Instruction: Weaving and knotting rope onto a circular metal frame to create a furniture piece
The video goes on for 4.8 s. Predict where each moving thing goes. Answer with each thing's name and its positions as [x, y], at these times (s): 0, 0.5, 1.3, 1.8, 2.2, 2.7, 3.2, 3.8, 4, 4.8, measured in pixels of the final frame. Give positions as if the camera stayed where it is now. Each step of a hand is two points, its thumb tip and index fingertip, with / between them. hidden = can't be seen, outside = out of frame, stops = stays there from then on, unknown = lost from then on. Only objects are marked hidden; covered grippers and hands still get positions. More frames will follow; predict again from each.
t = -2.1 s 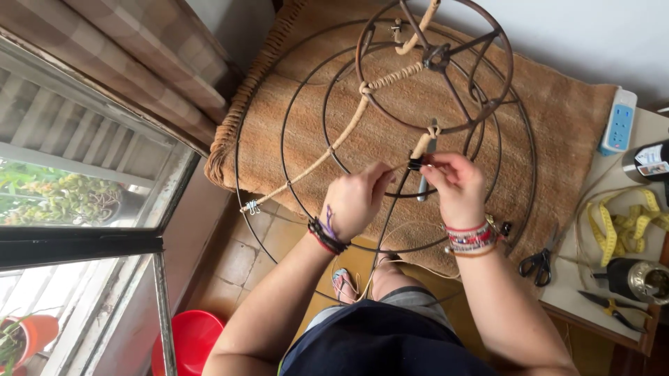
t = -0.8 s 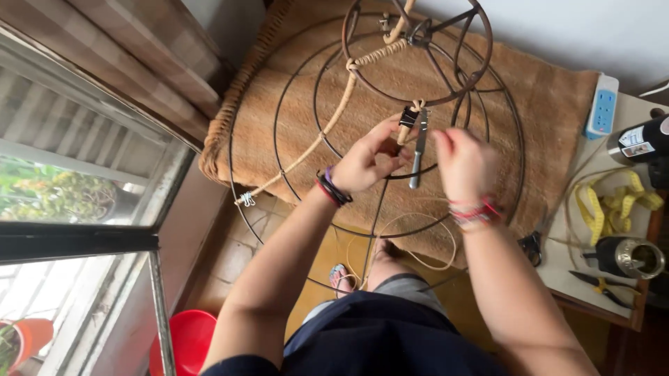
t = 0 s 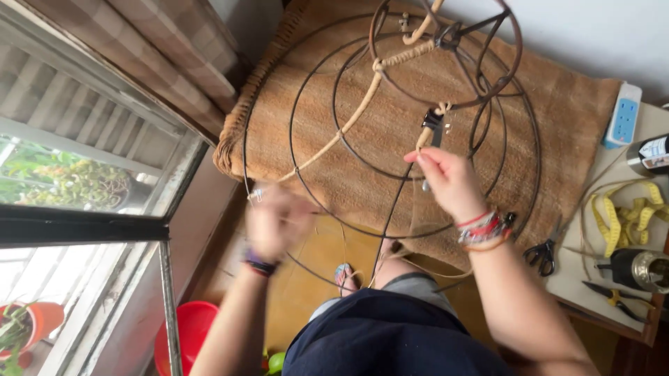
long thin tan rope strand: [414, 198] [431, 223] [423, 225] [418, 225] [407, 202] [413, 199] [415, 191] [406, 197] [412, 203] [414, 197]
left hand: [303, 210]/[310, 209] [388, 170]/[401, 165] [364, 156]/[374, 149] [366, 165]/[370, 156] [375, 168]/[388, 147] [334, 171]/[343, 149] [414, 153]/[414, 137] [388, 208]/[381, 207] [261, 179]/[267, 189] [261, 188]/[263, 193]
right hand: [420, 159]/[408, 159] [421, 155]/[411, 160] [420, 157]/[411, 162] [420, 157]/[410, 162] [421, 158]/[412, 162] [427, 157]/[414, 157] [428, 134]/[424, 134] [414, 169]/[400, 164] [415, 162]/[403, 166] [418, 161]/[406, 166]

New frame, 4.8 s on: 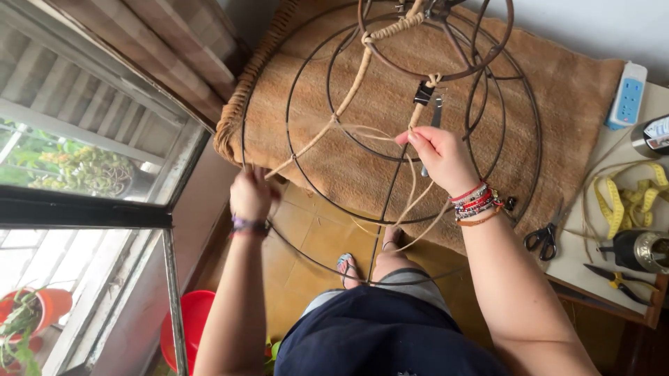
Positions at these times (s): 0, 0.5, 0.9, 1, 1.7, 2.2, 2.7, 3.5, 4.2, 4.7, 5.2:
long thin tan rope strand: [411, 178] [405, 188] [445, 196] [430, 207] [365, 142] [405, 187] [402, 145] [381, 155] [408, 149] [396, 155] [417, 194]
left hand: [261, 172]/[263, 178] [373, 135]/[377, 136] [367, 143]/[385, 93] [416, 131]/[424, 100] [378, 213]/[379, 214] [339, 162]/[354, 132] [360, 174]/[352, 123] [413, 215]/[401, 219] [388, 134]/[386, 83] [375, 150]/[380, 146] [406, 139]/[407, 102]
right hand: [412, 138]/[401, 144] [415, 135]/[403, 139] [453, 125]/[452, 131] [444, 112]/[448, 120] [412, 139]/[401, 133] [415, 137]/[407, 140] [437, 128]/[443, 131] [416, 146]/[410, 134] [422, 135]/[417, 132] [421, 135]/[416, 130] [442, 123]/[441, 126]

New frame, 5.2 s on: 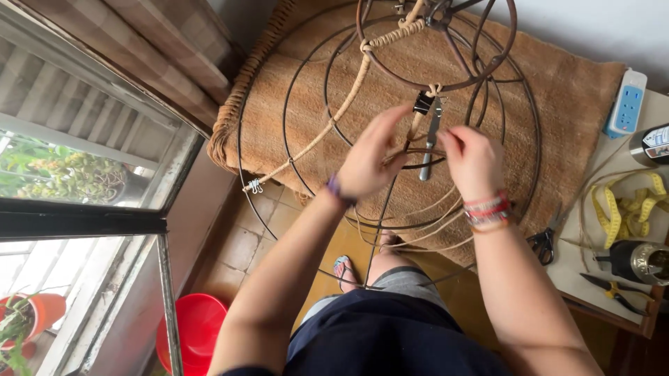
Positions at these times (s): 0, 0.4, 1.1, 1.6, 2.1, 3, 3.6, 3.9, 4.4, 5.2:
long thin tan rope strand: [413, 209] [404, 204] [376, 162] [405, 157] [414, 213] [378, 171] [387, 136] [395, 167] [396, 163] [372, 174]
left hand: [402, 154]/[403, 118] [396, 168]/[386, 169] [321, 223]/[308, 219] [350, 163]/[359, 155] [410, 148]/[418, 121] [296, 226]/[283, 243] [355, 169]/[362, 182] [361, 214]/[340, 212] [404, 164]/[395, 162] [346, 198]/[339, 199]
right hand: [439, 136]/[438, 138] [420, 150]/[418, 141] [412, 150]/[405, 157] [414, 150]/[407, 156] [429, 133]/[430, 137] [414, 154]/[405, 160] [415, 154]/[408, 152] [431, 148]/[425, 153] [420, 138]/[420, 131] [412, 174]/[404, 169]

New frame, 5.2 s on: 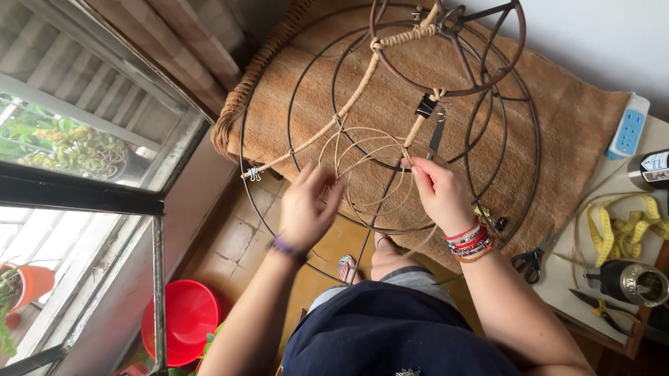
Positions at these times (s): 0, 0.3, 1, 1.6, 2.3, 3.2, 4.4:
long thin tan rope strand: [374, 167] [401, 188] [400, 171] [405, 160] [401, 160] [404, 174] [405, 167]
left hand: [347, 187]/[340, 189] [410, 164]/[400, 161] [375, 182]/[356, 148] [401, 179]/[394, 179] [362, 176]/[359, 172] [392, 165]/[391, 163] [371, 193]/[359, 189]
right hand: [413, 170]/[406, 166] [420, 170]/[415, 171] [436, 155]/[439, 160] [424, 152]/[428, 138] [419, 167]/[415, 162] [424, 170]/[421, 170] [426, 168]/[422, 168]

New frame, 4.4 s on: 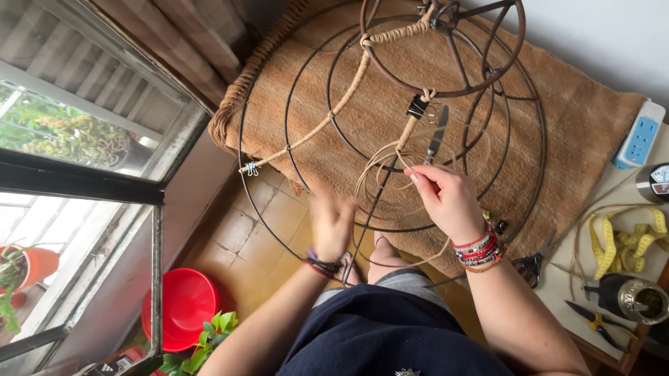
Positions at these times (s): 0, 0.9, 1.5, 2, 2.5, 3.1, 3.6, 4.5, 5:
long thin tan rope strand: [392, 172] [387, 177] [375, 172] [364, 170] [389, 180] [378, 171] [392, 186] [394, 177] [398, 160]
left hand: [359, 196]/[348, 191] [390, 157]/[399, 134] [379, 171]/[370, 168] [316, 214]/[306, 218] [393, 163]/[403, 130] [357, 183]/[322, 143] [399, 162]/[408, 142] [392, 267]/[384, 262] [385, 165]/[374, 129]
right hand: [413, 174]/[410, 174] [429, 153]/[428, 154] [420, 153]/[424, 138] [415, 178]/[402, 170] [410, 177]/[403, 175] [413, 178]/[406, 178] [414, 144]/[417, 148] [404, 199]/[413, 162] [413, 184]/[411, 180]

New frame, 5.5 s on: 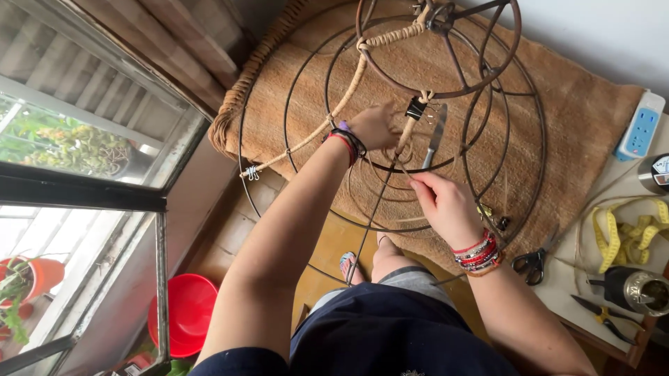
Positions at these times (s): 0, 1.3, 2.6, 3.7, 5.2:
left hand: [401, 145]/[400, 114] [382, 180]/[377, 176] [373, 177]/[373, 174] [385, 208]/[387, 206] [376, 196]/[369, 194]
right hand: [414, 185]/[410, 184] [404, 147]/[405, 134] [418, 181]/[417, 186] [411, 166]/[416, 160] [418, 182]/[412, 186]

